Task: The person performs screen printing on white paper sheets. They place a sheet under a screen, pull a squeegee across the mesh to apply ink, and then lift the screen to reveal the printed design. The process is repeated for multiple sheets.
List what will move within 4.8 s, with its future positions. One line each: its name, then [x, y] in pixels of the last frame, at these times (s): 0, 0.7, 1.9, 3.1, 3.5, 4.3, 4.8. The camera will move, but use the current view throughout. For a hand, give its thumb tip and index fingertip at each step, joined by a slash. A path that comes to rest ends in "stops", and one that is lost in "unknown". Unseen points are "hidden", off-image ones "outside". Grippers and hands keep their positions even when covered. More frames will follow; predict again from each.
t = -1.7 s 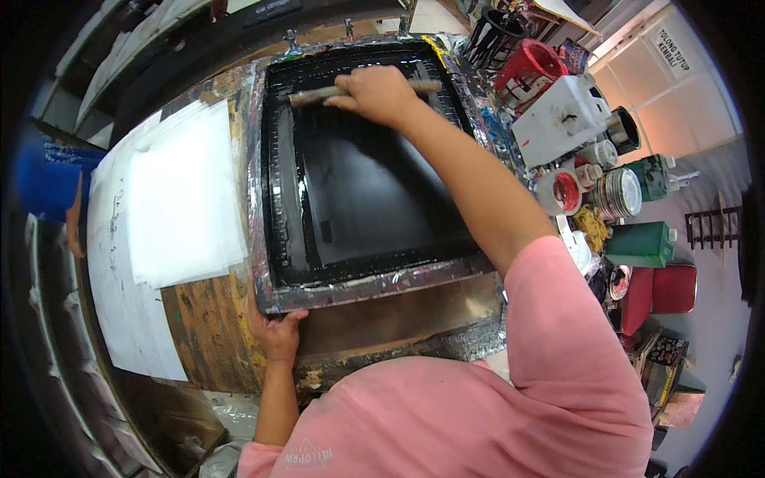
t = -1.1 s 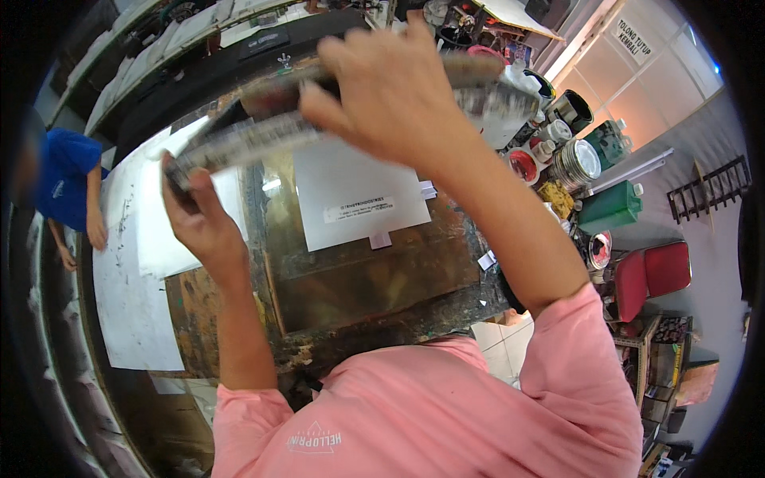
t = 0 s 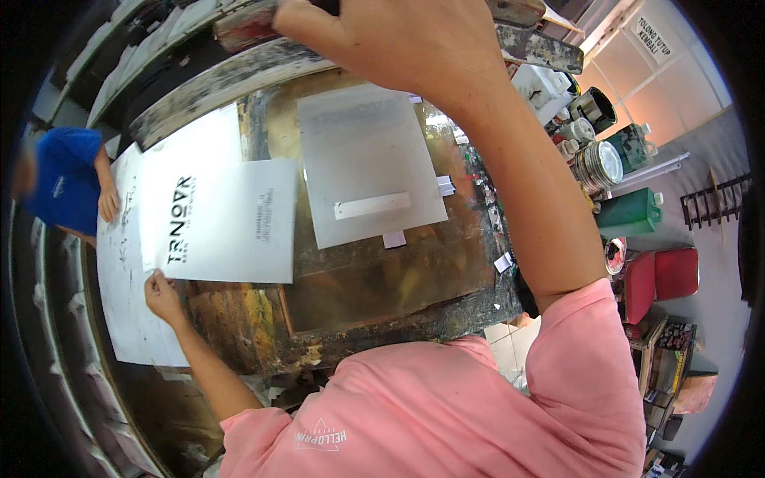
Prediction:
wooden screen printing frame: [323, 54] [316, 54] [365, 147] [359, 149] [326, 117] [289, 2] [298, 85]
wooden squeegee: [359, 10] [370, 2] [406, 203] [377, 149] [392, 126] outside [368, 14]
white paper sheet: [221, 222] [142, 251] hidden hidden hidden hidden hidden
white paper sheet: [197, 141] [284, 181] hidden hidden [356, 223] [324, 160] [177, 253]
left hand: [156, 269]/[160, 270] [365, 263]/[333, 196] [306, 265]/[259, 228] [308, 282]/[267, 248] [252, 216]/[206, 199] [226, 147]/[227, 154] [160, 284]/[138, 289]
right hand: outside/[354, 20] outside/[355, 22] [372, 223]/[380, 199] [349, 165]/[359, 148] [351, 150]/[379, 118] outside [311, 21]/outside

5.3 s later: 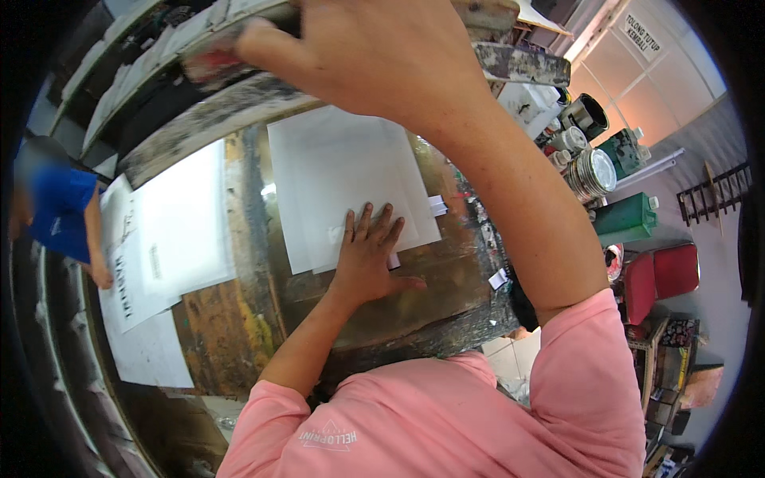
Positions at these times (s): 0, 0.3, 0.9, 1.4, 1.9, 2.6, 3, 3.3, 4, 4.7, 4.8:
wooden screen printing frame: [275, 90] [255, 65] [335, 155] [362, 173] [363, 173] [363, 168] [284, 107] [274, 48] [290, 109] [269, 85] [263, 82]
wooden squeegee: [323, 24] [221, 27] [380, 169] [385, 241] [339, 89] [388, 234] [349, 38] outside [346, 40] [306, 28] [300, 27]
white paper sheet: [341, 191] [362, 184] [364, 258] [364, 258] [364, 258] [364, 258] [364, 258] [357, 179] [217, 259] [156, 230] [156, 230]
white paper sheet: [185, 209] [185, 209] [185, 209] [185, 209] [185, 209] [185, 209] [185, 209] [185, 209] [185, 209] [346, 190] [351, 193]
left hand: [416, 287]/[393, 220] [437, 294]/[416, 225] [265, 259]/[216, 221] [319, 310]/[273, 276] [318, 317]/[264, 283] [296, 281]/[248, 257] [232, 154]/[205, 149] [286, 127]/[281, 126] [158, 310]/[161, 312] [435, 281]/[406, 215] [443, 281]/[413, 215]
right hand: [256, 18]/[326, 49] outside/[332, 27] [331, 202]/[348, 141] [367, 260]/[361, 231] [312, 106]/[327, 95] [356, 249]/[369, 222] [268, 54]/[326, 32] [265, 10]/outside [279, 51]/[331, 23] [258, 3]/[336, 42] [259, 1]/[337, 40]

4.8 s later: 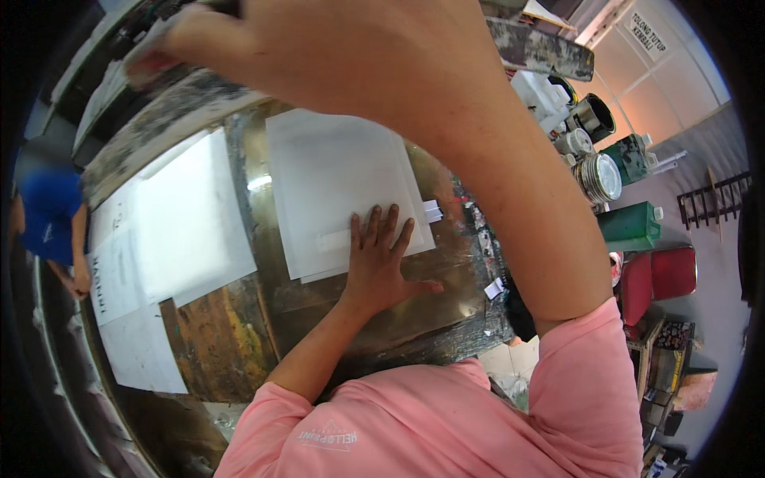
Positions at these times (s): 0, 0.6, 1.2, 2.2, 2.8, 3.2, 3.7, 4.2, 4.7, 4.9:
wooden screen printing frame: [221, 96] [260, 108] [354, 173] [348, 170] [249, 93] [228, 28] [256, 107] [247, 99] [193, 90] [216, 98]
wooden squeegee: [263, 24] [322, 27] [376, 256] [372, 218] [320, 11] outside [322, 26] [310, 16] [153, 53] [167, 57]
white paper sheet: [341, 197] [350, 194] [350, 194] [350, 194] [350, 194] [348, 188] [224, 268] [130, 307] stops
white paper sheet: [197, 215] [197, 215] [197, 215] [197, 215] [197, 215] [197, 215] [197, 215] [205, 232] [354, 194] [347, 195]
left hand: [437, 289]/[407, 220] [344, 242]/[299, 196] [309, 318]/[261, 283] [300, 308]/[249, 274] [215, 147]/[201, 137] [275, 122]/[271, 126] [157, 305]/[162, 307] [302, 287]/[267, 229] [439, 297]/[412, 225] [440, 295]/[418, 225]
right hand: outside/[310, 36] [219, 42]/[296, 37] [358, 278]/[352, 251] [342, 237]/[355, 216] [222, 29]/[290, 7] outside [233, 46]/[299, 9] [219, 36]/[288, 5] [194, 1]/[286, 21] outside/[269, 14]

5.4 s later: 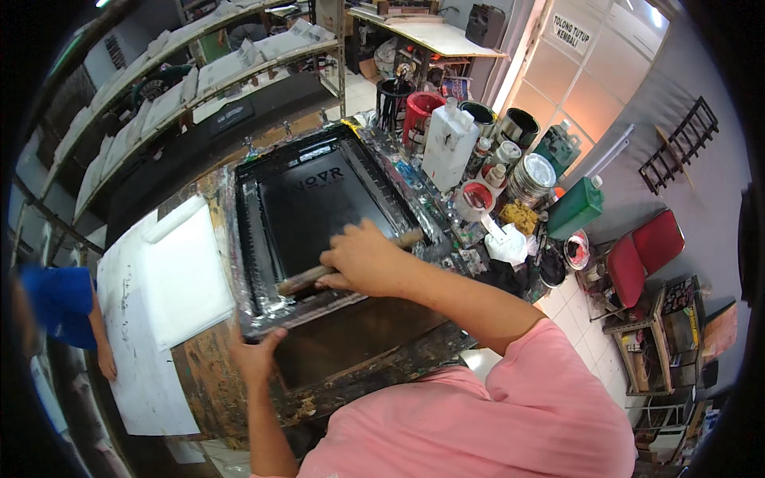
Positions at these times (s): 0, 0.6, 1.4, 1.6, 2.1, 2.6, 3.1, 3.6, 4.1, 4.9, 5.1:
wooden screen printing frame: [329, 215] [328, 230] [322, 222] [319, 199] [348, 95] [243, 164] [254, 175] [246, 144] [239, 138] [326, 227] [326, 232]
wooden squeegee: [353, 262] [314, 202] [350, 272] [329, 230] [286, 84] [288, 105] [283, 123] [268, 99] [204, 115] [355, 283] [324, 219]
white paper sheet: hidden hidden hidden [317, 294] [325, 260] [293, 255] [153, 326] [153, 326] [153, 326] hidden hidden
white paper sheet: [189, 275] [189, 275] [189, 275] [189, 275] [189, 275] [189, 275] [189, 275] [288, 241] [321, 233] hidden hidden
left hand: [283, 330]/[248, 308] [309, 357]/[258, 325] [291, 333]/[246, 311] [228, 299]/[199, 288] [254, 197]/[251, 192] [192, 264]/[196, 268] [188, 337]/[157, 327] [394, 322]/[359, 266] [422, 322]/[396, 263] [309, 350]/[262, 322] [311, 357]/[259, 327]
right hand: [323, 287]/[339, 270] [298, 219]/[300, 202] [326, 294]/[335, 270] [295, 257]/[308, 232] [210, 115]/[253, 107] [225, 129]/[270, 116] [252, 128]/[272, 100] [224, 111]/[265, 100] [211, 89]/[273, 98] [345, 305]/[334, 280] [312, 238]/[310, 220]

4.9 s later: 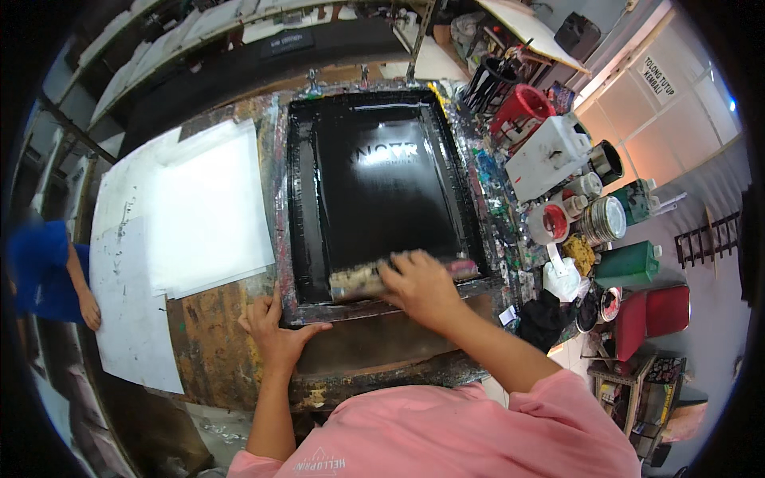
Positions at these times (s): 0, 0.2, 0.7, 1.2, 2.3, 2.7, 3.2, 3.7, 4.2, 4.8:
wooden screen printing frame: [382, 197] [379, 202] [380, 199] [381, 174] [355, 87] [362, 124] [350, 73] [366, 84] [381, 197] [381, 200]
wooden squeegee: [404, 275] [384, 188] [369, 118] [426, 246] [427, 33] [438, 75] [330, 14] [310, 27] [414, 287] [375, 119]
white paper sheet: hidden hidden hidden [368, 304] [303, 231] [158, 293] [158, 293] [158, 293] [158, 293] hidden
white paper sheet: [209, 213] [209, 213] [209, 213] [209, 213] [209, 213] [209, 213] [367, 210] [389, 209] hidden hidden
left hand: [327, 331]/[280, 287] [328, 339]/[276, 293] [322, 334]/[268, 291] [297, 291]/[239, 256] [200, 238]/[202, 241] [228, 284]/[190, 253] [451, 315]/[428, 248] [449, 302]/[427, 237] [323, 322]/[278, 287] [328, 341]/[267, 295]
right hand: [385, 295]/[382, 265] [363, 206]/[367, 185] [344, 129]/[357, 117] [390, 264]/[409, 232] [366, 15]/[416, 12] [373, 64]/[416, 44] outside/[435, 57] outside/[422, 46] [386, 307]/[395, 284] [346, 131]/[361, 119]

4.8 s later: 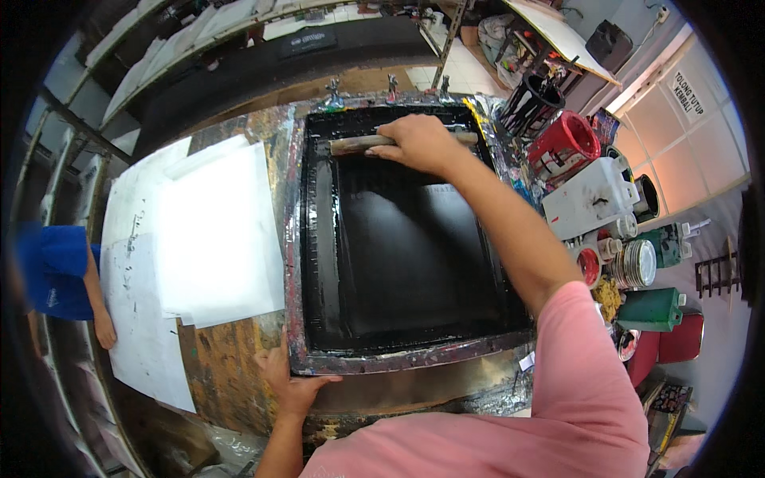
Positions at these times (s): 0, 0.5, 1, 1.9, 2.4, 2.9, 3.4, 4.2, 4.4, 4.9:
wooden screen printing frame: [406, 233] [409, 227] [406, 221] [368, 206] [404, 195] [423, 229] [410, 238] [404, 237] [407, 230] [402, 242]
wooden squeegee: [404, 141] [429, 262] [527, 144] [476, 126] [507, 117] [389, 125] [447, 316] [398, 123] [406, 161] [501, 232]
white paper sheet: hidden hidden [430, 353] [257, 287] [175, 295] [175, 295] [175, 295] hidden hidden hidden
white paper sheet: [221, 237] [221, 237] [221, 237] [221, 237] [316, 238] [413, 259] hidden hidden hidden [431, 364]
left hand: [343, 378]/[282, 328] [336, 358]/[283, 317] [259, 198]/[242, 187] [175, 311]/[179, 314] [392, 347]/[370, 273] [473, 367]/[464, 294] [335, 361]/[282, 307] [342, 377]/[283, 327] [338, 368]/[281, 325] [245, 326]/[182, 271]
right hand: [371, 154]/[388, 139] [393, 280]/[410, 258] [399, 133]/[483, 112] [419, 145]/[481, 97] [377, 83]/[489, 96] outside/[550, 163] [406, 339]/[421, 310] [363, 138]/[380, 125] [370, 176]/[388, 161] [409, 265]/[470, 214]

